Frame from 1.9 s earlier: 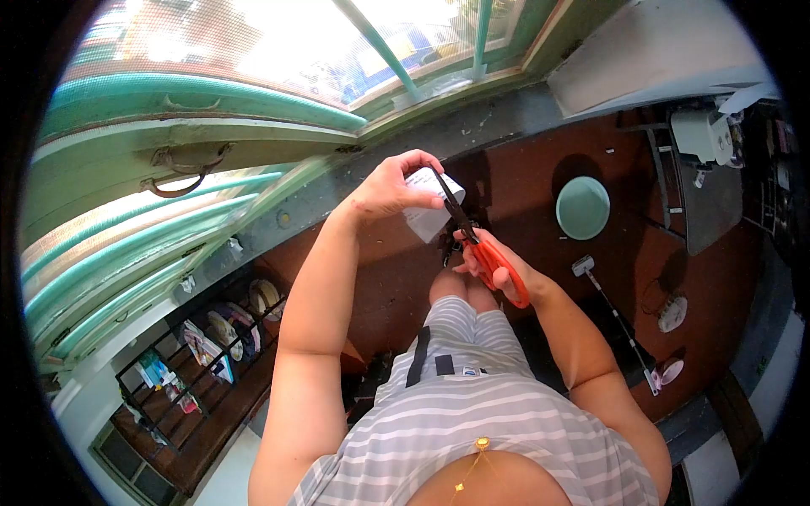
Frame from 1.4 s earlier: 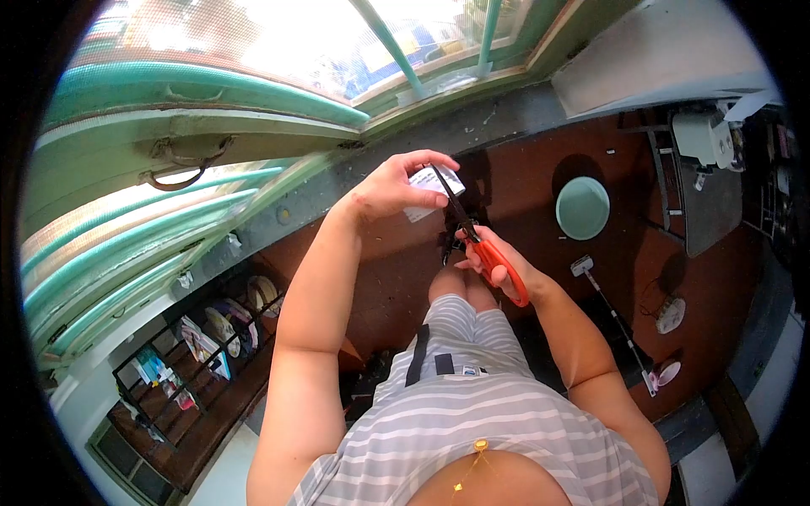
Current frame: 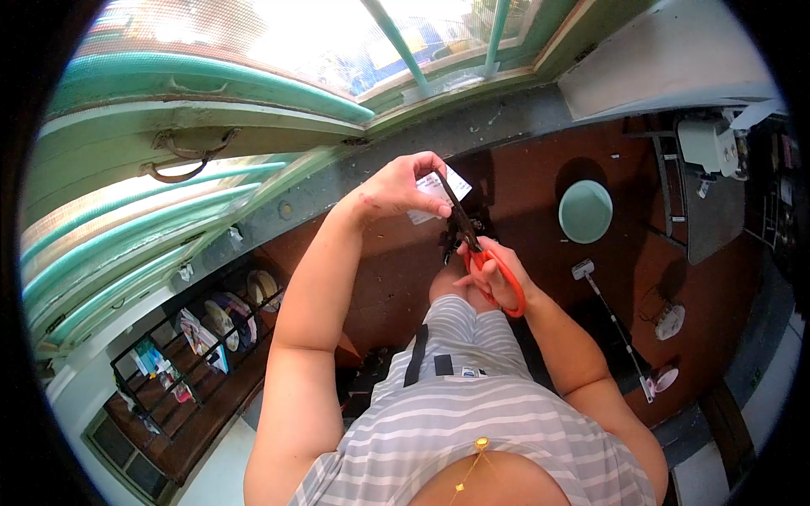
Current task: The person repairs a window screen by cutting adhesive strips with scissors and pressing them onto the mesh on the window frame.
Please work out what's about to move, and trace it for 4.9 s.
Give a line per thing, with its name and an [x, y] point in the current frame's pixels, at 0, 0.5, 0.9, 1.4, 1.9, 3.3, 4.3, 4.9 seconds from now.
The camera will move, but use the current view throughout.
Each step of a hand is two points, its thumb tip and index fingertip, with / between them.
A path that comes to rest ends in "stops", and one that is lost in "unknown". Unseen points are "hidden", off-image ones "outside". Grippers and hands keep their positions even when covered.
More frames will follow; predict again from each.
red-handled scissors: [478, 252] [479, 255] [475, 258] [476, 249] [478, 252] [518, 282] [512, 289] [506, 290]
roll of screen repair tape: [429, 200] [424, 206] [415, 206] [419, 201] [418, 201] [436, 268] [450, 277] [453, 295]
left hand: [448, 214]/[442, 182] [438, 209]/[441, 186] [429, 208]/[433, 188] [436, 199]/[438, 184] [432, 206]/[444, 176] [448, 282]/[452, 215] [455, 299]/[477, 224] [460, 294]/[478, 250]
right hand: [479, 257]/[458, 251] [529, 275]/[455, 254] [535, 273]/[449, 258] [518, 275]/[453, 241] [514, 282]/[457, 245] [508, 342]/[515, 267] [530, 331]/[501, 286] [547, 297]/[496, 304]

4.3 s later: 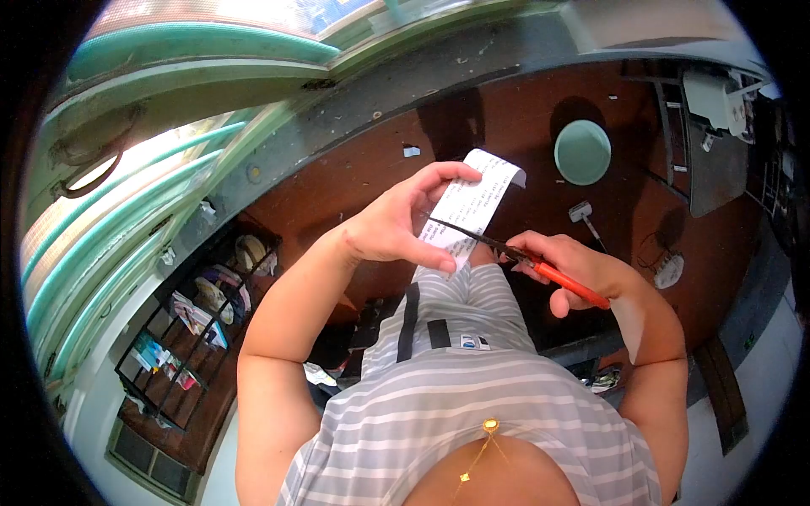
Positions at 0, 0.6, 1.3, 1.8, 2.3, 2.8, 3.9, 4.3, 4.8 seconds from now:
red-handled scissors: [525, 259] [517, 261] [515, 262] [519, 265] [515, 267] [512, 266] [518, 282] [517, 289] [516, 273]
roll of screen repair tape: [443, 248] [449, 266] [445, 251] [441, 253] [445, 247] [445, 244] [452, 260] [451, 265] [435, 255]
left hand: [452, 278]/[476, 174] [457, 268]/[477, 205] [460, 271]/[479, 201] [458, 269]/[479, 198] [465, 267]/[481, 193] [460, 269]/[483, 191] [460, 283]/[490, 204] [456, 291]/[495, 214] [441, 283]/[473, 198]
right hand: [551, 322]/[508, 251] [577, 281]/[502, 272] [562, 301]/[500, 268] [562, 290]/[507, 272] [566, 281]/[496, 276] [579, 270]/[490, 281] [549, 293]/[503, 296] [569, 306]/[492, 298] [544, 311]/[500, 271]

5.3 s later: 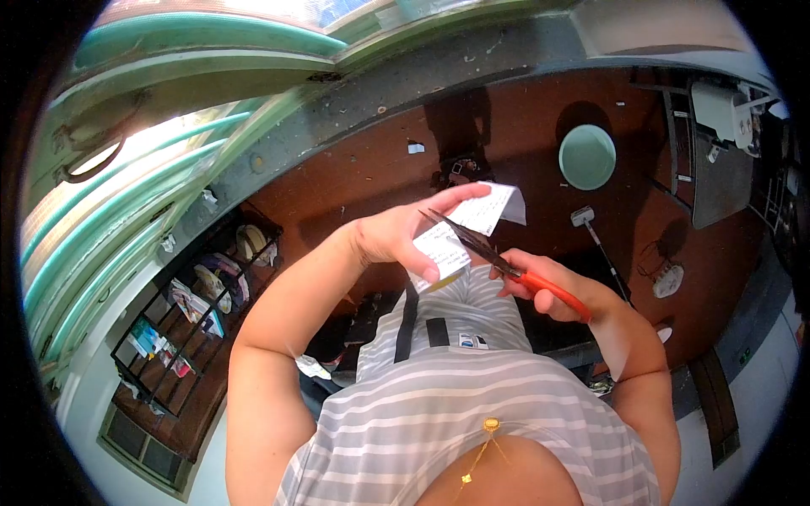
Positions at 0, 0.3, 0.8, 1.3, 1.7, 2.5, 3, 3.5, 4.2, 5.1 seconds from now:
red-handled scissors: [511, 271] [509, 265] [503, 262] [541, 224] [470, 52] [476, 61] stops
roll of screen repair tape: [439, 259] [444, 256] [454, 263] [410, 220] [388, 203] [399, 130] [356, 88] [345, 105] stops
strip of screen repair tape with white backing: [489, 207] [492, 204] [502, 213] [428, 166] [403, 135] [490, 79] [649, 35] [668, 39] [678, 19] [691, 45]
left hand: [440, 286]/[489, 194] [447, 285]/[492, 187] [456, 291]/[501, 197] [415, 240]/[421, 155] [398, 221]/[396, 119] [406, 141]/[413, 60] [376, 90]/[355, 68] [364, 128]/[329, 114] [57, 155]/[63, 179] [88, 121]/[79, 132]
right hand: [552, 301]/[492, 279] [558, 292]/[486, 268] [538, 293]/[485, 260] [524, 256]/[523, 202] [477, 60]/[467, 42] [509, 71]/[542, 43] [656, 40]/[657, 29] [688, 53]/[680, 38] [696, 43]/[700, 36] [705, 44]/[708, 40]

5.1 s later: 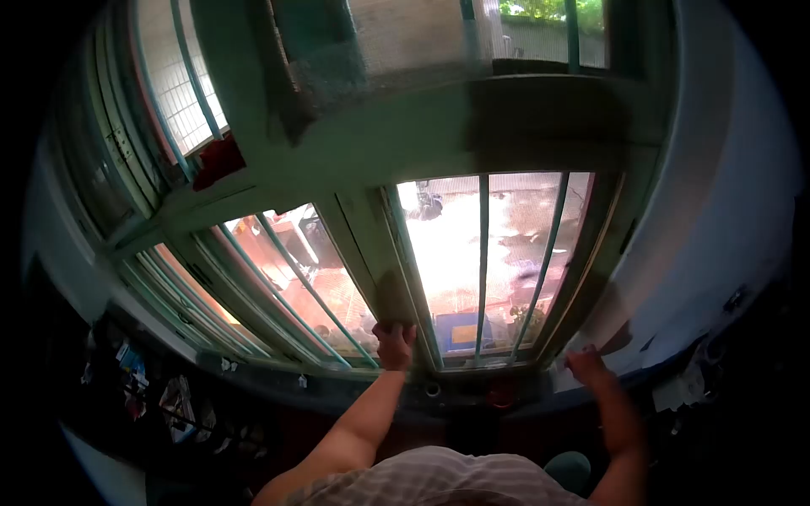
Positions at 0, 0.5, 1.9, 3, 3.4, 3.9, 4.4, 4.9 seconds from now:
strip of screen repair tape with white backing: [563, 368] [606, 287] stops
green-framed mesh window screen: [449, 38] [449, 38] [449, 38] [465, 27] [466, 23] [466, 18] [473, 21] [474, 23]
left hand: [413, 329]/[401, 323] [415, 328]/[403, 319] [299, 145]/[249, 105] [299, 72]/[277, 77] [297, 60]/[278, 76] [302, 72]/[294, 65] [310, 79]/[291, 69] [301, 70]/[302, 70]
right hand: [568, 365]/[572, 362] [619, 287]/[618, 285] [621, 290]/[622, 292] [623, 289]/[624, 290] [625, 286]/[624, 289] [628, 282]/[626, 283] [624, 284]/[626, 285] [619, 290]/[619, 286]

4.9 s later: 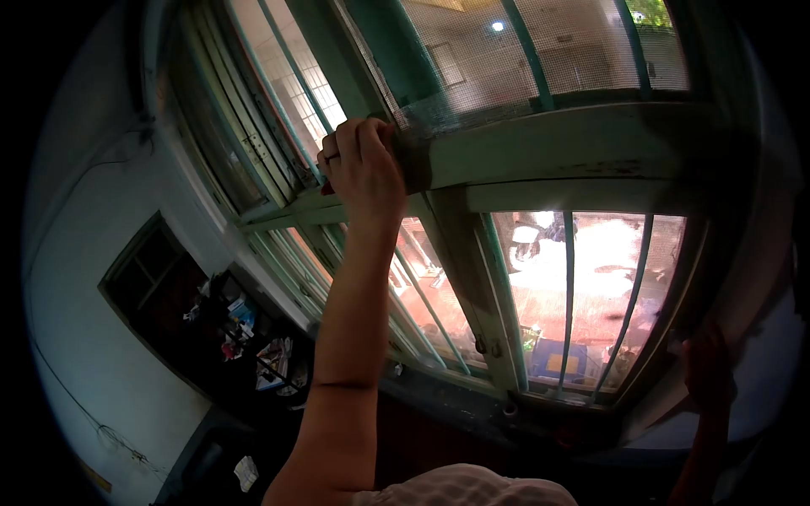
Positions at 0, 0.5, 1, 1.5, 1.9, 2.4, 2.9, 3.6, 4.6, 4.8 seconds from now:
left hand: [382, 126]/[382, 126] [391, 139]/[392, 138] [393, 165]/[392, 170] [442, 282]/[445, 273] [391, 424]/[394, 423] [366, 388]/[378, 378] [368, 203]/[364, 178] [383, 170]/[381, 136] [381, 172]/[397, 146] [380, 172]/[395, 146]

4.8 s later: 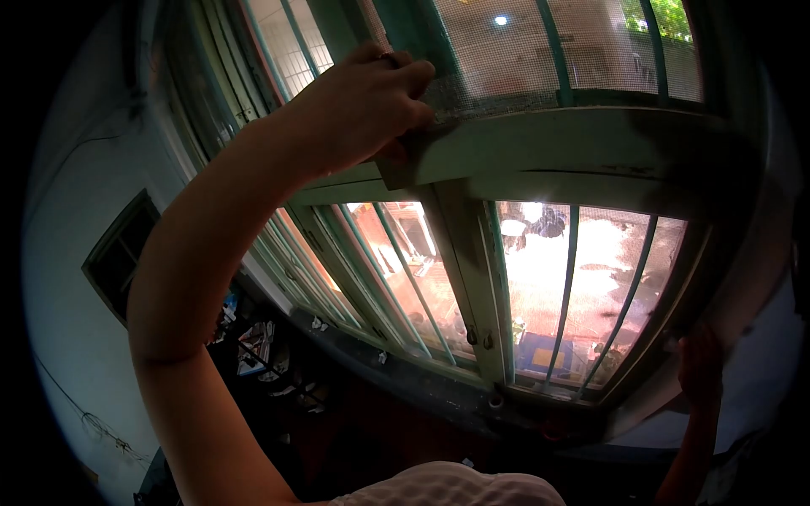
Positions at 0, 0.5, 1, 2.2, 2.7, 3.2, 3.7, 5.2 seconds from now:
left hand: [395, 147]/[413, 120] [386, 142]/[410, 123] [377, 130]/[390, 118] [394, 125]/[391, 131] [410, 117]/[394, 127] [389, 131]/[382, 129] [402, 121]/[399, 121] [383, 134]/[392, 124]

